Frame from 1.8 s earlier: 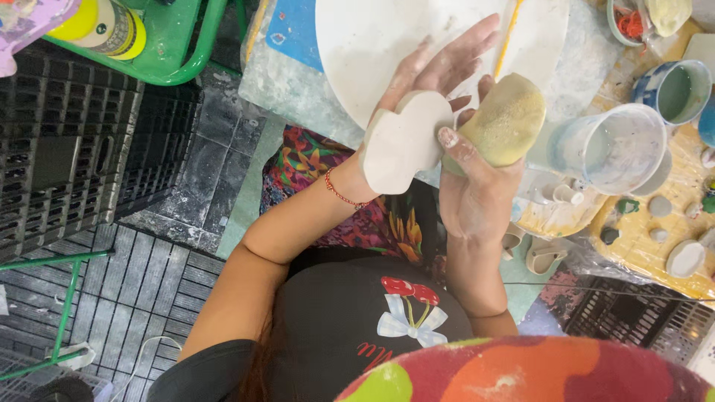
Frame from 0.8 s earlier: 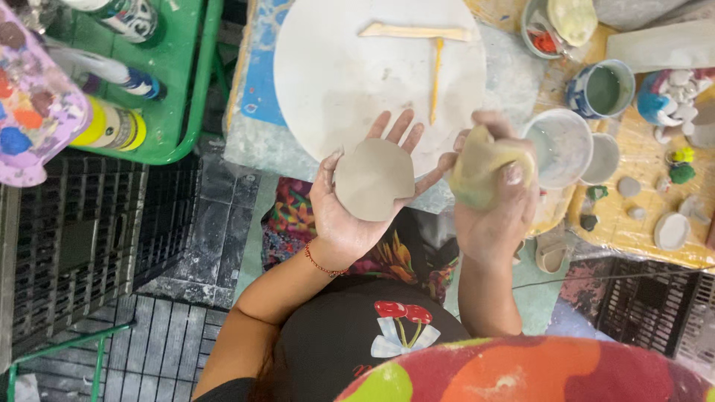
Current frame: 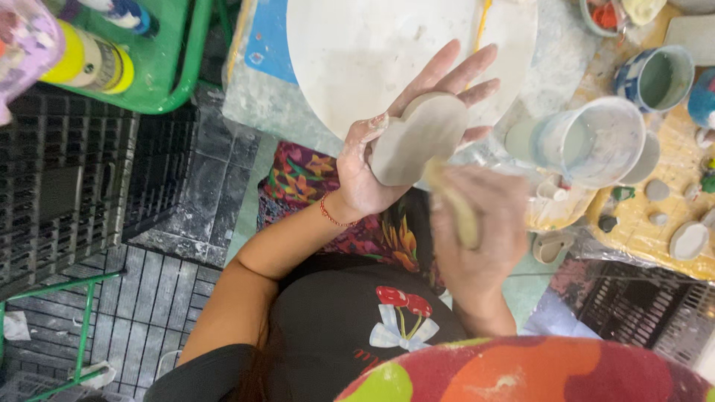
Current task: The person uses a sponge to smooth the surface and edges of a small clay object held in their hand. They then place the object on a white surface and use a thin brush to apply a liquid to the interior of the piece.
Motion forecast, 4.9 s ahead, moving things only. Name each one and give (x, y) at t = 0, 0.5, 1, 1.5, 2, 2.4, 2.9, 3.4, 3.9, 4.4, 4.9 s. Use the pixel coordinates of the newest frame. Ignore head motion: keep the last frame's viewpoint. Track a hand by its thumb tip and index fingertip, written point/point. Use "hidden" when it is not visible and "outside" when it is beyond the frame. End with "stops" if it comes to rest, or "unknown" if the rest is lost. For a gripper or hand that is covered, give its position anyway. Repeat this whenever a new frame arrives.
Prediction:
small grey clay dish: (419, 138) (440, 121) (455, 122) (450, 122) (448, 119) (443, 128) (450, 126) (452, 125) (437, 133) (444, 138) (450, 135)
round yellow sponge: (456, 203) (589, 225) (631, 157) (684, 180) (447, 145) (447, 148) (427, 144) (431, 149) (461, 141) (486, 144) (483, 179)
left hand: (374, 122)/(452, 52) (413, 89)/(474, 48) (431, 85)/(490, 48) (424, 87)/(479, 49) (427, 82)/(492, 51) (427, 90)/(494, 71) (424, 95)/(500, 75) (430, 98)/(504, 82) (430, 96)/(505, 80) (433, 97)/(504, 84) (429, 98)/(504, 78)
right hand: (436, 186)/(453, 166) (557, 217)/(595, 190) (623, 161)/(634, 151) (674, 177)/(693, 161) (440, 154)/(455, 133) (439, 151)/(451, 130) (421, 161)/(434, 135) (423, 161)/(440, 138) (451, 156)/(470, 139) (473, 148)/(496, 137) (466, 176)/(488, 161)

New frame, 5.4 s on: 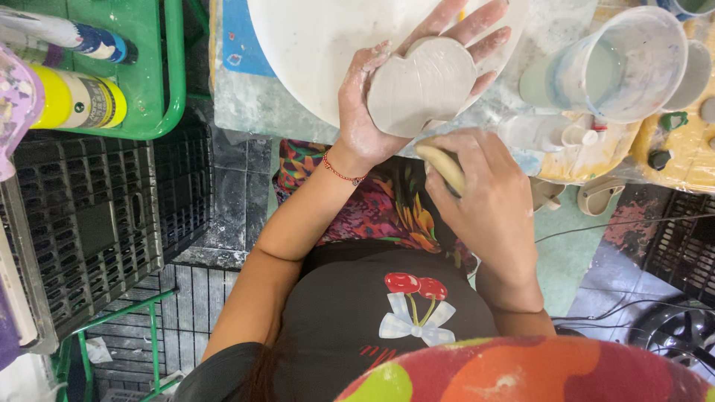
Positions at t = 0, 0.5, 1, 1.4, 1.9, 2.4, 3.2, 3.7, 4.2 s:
small grey clay dish: (421, 86) (417, 87) (415, 89) (418, 82) (431, 65) (420, 79) (408, 86) (420, 82) (424, 81)
round yellow sponge: (444, 166) (470, 95) (488, 103) (454, 169) (382, 114) (457, 136) (434, 86) (455, 138) (444, 168)
left hand: (376, 46)/(457, 3) (368, 48)/(458, 3) (359, 25)/outside (365, 53)/(445, 9) (373, 49)/(421, 55) (376, 44)/(440, 39) (372, 41)/(431, 38) (380, 45)/(442, 44) (380, 35)/(447, 13)
right hand: (435, 163)/(441, 139) (460, 95)/(474, 71) (469, 97)/(487, 80) (443, 168)/(448, 147) (377, 130)/(388, 94) (443, 137)/(455, 117) (434, 107)/(442, 76) (438, 145)/(451, 116) (434, 169)/(445, 146)

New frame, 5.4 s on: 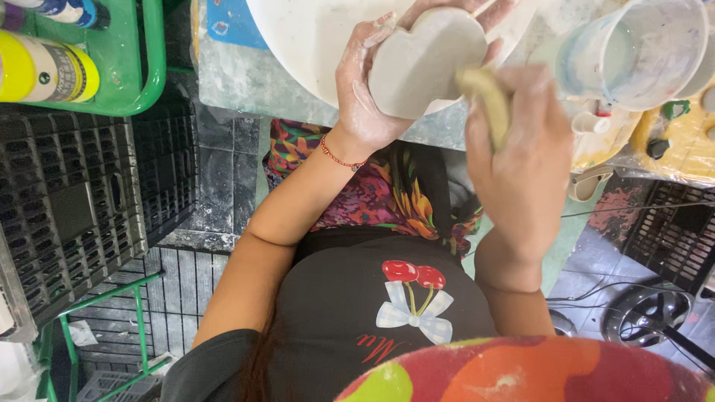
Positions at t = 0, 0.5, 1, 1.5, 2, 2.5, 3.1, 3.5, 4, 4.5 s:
small grey clay dish: (427, 61) (423, 65) (429, 56) (432, 66) (413, 74) (434, 66) stops
round yellow sponge: (487, 100) (510, 53) (484, 150) (449, 109) (459, 70) (471, 149) (461, 121) (465, 118) (477, 136) (473, 140)
left hand: outside (374, 7)/(443, 2) (369, 12)/outside (388, 20)/(460, 20) (385, 21)/(441, 28) (393, 20)/(465, 24) (384, 25)/(446, 25) (387, 32)/(442, 29) (387, 34)/(445, 28) (383, 33)/(443, 23)
right hand: (477, 111)/(491, 91) (505, 82)/(522, 54) (464, 142)/(481, 132) (443, 117)/(458, 96) (447, 83)/(471, 62) (452, 148)/(470, 133) (436, 131)/(451, 114) (438, 126)/(453, 114) (446, 135)/(465, 125) (450, 143)/(468, 126)

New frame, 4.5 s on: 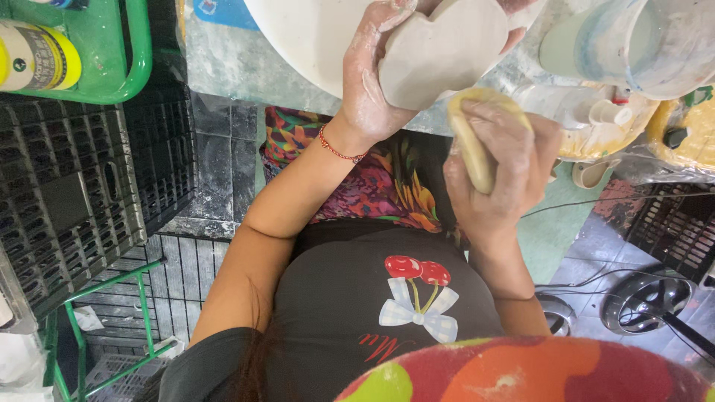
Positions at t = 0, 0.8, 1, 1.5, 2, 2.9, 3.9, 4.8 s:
round yellow sponge: (481, 134) (454, 104) (425, 149) (425, 149) (435, 148) (416, 151) (445, 84) (462, 85)
left hand: (384, 13)/(450, 1) (378, 13)/(433, 9) (373, 13)/(431, 12) (403, 51)/(400, 3) (369, 16)/outside (406, 2)/(465, 0) (413, 8)/(474, 3) (412, 12)/(466, 10)
right hand: (455, 135)/(476, 119) (445, 112)/(465, 91) (423, 146)/(434, 129) (416, 149)/(430, 135) (427, 148)/(441, 131) (411, 164)/(412, 124) (419, 103)/(433, 75) (431, 101)/(443, 70)

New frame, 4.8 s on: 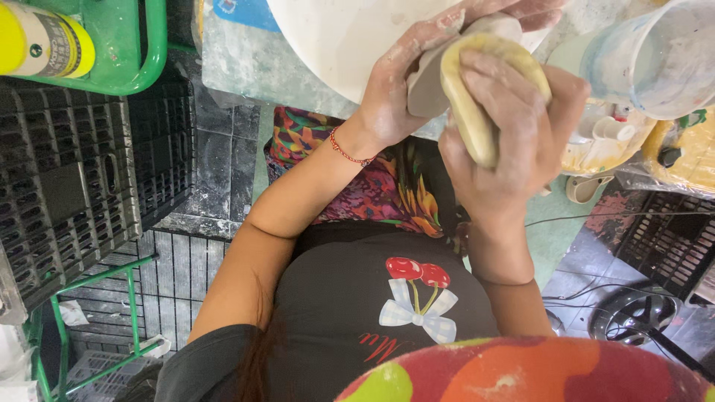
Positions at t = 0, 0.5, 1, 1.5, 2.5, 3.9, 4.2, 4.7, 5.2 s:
small grey clay dish: (456, 54) (455, 54) (463, 64) (483, 49) (442, 89) (445, 45) (435, 39) (438, 49) (410, 73)
round yellow sponge: (486, 94) (487, 92) (466, 148) (449, 116) (499, 110) (528, 135) (457, 137) (477, 153) (494, 151)
left hand: (437, 19)/(490, 21) (436, 20)/(486, 21) (445, 20)/(509, 17) (448, 32)/(497, 31) (447, 36)/outside outside outside outside (401, 94)/(491, 14)
right hand: (452, 109)/(471, 78) (452, 112)/(468, 85) (436, 167)/(447, 136) (417, 146)/(422, 110) (459, 132)/(484, 106) (495, 141)/(524, 129) (448, 140)/(464, 126) (469, 169)/(485, 147) (482, 165)/(499, 146)

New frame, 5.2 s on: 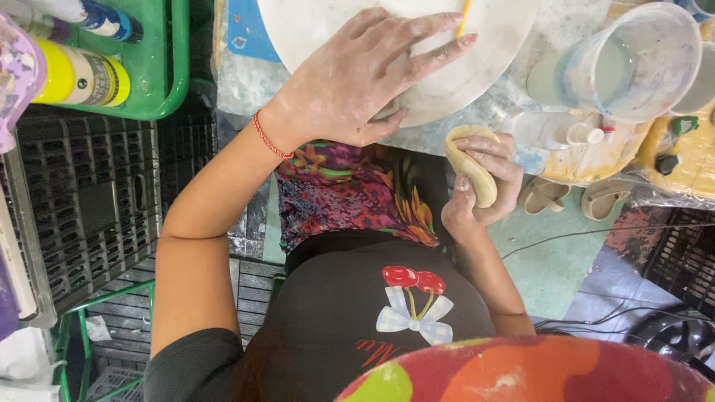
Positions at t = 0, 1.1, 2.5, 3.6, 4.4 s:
small grey clay dish: (391, 95) (382, 58) (383, 69) (385, 65) (386, 71)
round yellow sponge: (473, 163) (492, 128) (384, 120) (368, 132) (396, 116)
left hand: (386, 113)/(455, 43) (384, 131)/outside (385, 110)/(372, 32) (383, 101)/(383, 15) (380, 93)/(383, 25)
right hand: (462, 175)/(478, 158) (485, 142)/(520, 108) (355, 140)/(361, 114) (347, 143)/(351, 119) (370, 135)/(379, 111)

